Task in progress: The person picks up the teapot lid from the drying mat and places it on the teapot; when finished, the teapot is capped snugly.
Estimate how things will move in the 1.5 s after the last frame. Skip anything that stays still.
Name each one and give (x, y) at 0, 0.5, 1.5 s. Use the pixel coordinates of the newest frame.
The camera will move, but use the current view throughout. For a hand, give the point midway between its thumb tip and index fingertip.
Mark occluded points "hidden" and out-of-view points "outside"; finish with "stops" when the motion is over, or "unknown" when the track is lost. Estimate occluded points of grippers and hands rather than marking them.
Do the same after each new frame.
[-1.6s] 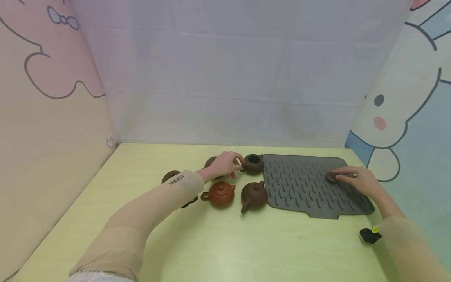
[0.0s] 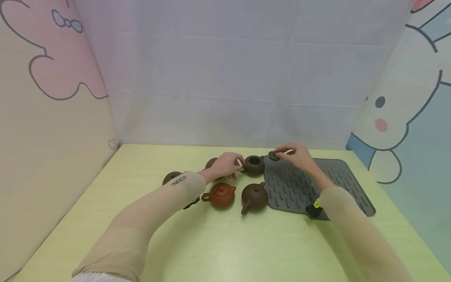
dark brown teapot lid: (274, 156) (261, 155) (254, 160)
right hand: (275, 153) (261, 152) (254, 158)

